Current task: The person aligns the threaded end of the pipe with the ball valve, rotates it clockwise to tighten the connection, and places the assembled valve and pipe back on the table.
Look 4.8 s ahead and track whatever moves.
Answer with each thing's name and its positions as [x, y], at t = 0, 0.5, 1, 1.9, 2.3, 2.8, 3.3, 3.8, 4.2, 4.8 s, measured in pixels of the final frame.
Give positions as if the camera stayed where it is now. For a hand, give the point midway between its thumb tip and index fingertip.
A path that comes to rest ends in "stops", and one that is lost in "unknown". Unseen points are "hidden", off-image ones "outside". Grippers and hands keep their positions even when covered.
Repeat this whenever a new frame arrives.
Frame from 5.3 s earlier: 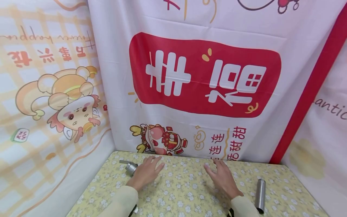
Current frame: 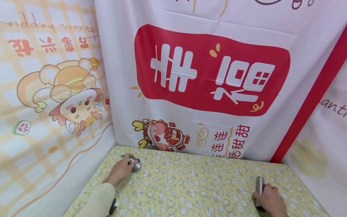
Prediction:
metal ball valve with lever handle: [136, 163] [136, 164] [137, 163] [143, 159] [148, 158] [153, 158] [157, 157] [161, 157] [162, 158] [164, 157]
threaded steel pipe: [260, 192] [258, 191] [252, 182] [243, 173] [236, 171] [231, 169] [227, 169] [223, 170] stops
left hand: [133, 158] [133, 158] [132, 157] [140, 155] [146, 152] [150, 152] [154, 152] [158, 152] [159, 153] [161, 153]
right hand: [258, 195] [255, 196] [250, 181] [242, 171] [236, 169] [234, 167] [230, 167] [226, 166] stops

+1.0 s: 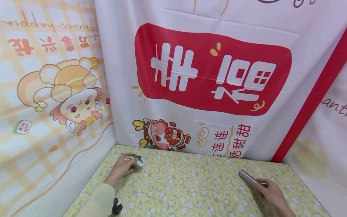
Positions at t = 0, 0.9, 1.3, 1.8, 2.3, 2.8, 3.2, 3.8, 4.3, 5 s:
metal ball valve with lever handle: [137, 163] [144, 159] [149, 157] [153, 157] [158, 157] [161, 157] [163, 158] [165, 157] [166, 159] [169, 162]
threaded steel pipe: [253, 181] [244, 173] [236, 171] [232, 169] [227, 169] [223, 169] [223, 169] [221, 169] [219, 169] [217, 169]
left hand: [133, 156] [141, 154] [146, 152] [150, 152] [154, 152] [158, 152] [160, 152] [161, 152] [162, 154] [166, 157]
right hand: [251, 181] [242, 170] [236, 168] [234, 167] [231, 167] [227, 166] [227, 165] [226, 164] [224, 165] [222, 166]

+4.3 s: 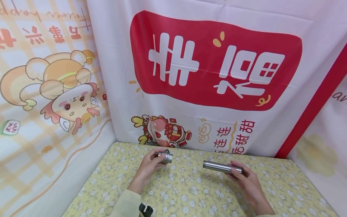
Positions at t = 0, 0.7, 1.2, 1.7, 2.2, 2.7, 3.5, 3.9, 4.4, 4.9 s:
metal ball valve with lever handle: [166, 157] [169, 161] [172, 161] [174, 162] [177, 163] [179, 164] [183, 166] stops
threaded steel pipe: [222, 168] [220, 168] [218, 169] [217, 169] [216, 169] [214, 169] [212, 169] stops
left hand: [162, 152] [166, 155] [168, 156] [171, 157] [174, 159] [177, 161] [181, 163] stops
right hand: [227, 163] [224, 165] [222, 166] [222, 166] [220, 165] [219, 166] [217, 167] stops

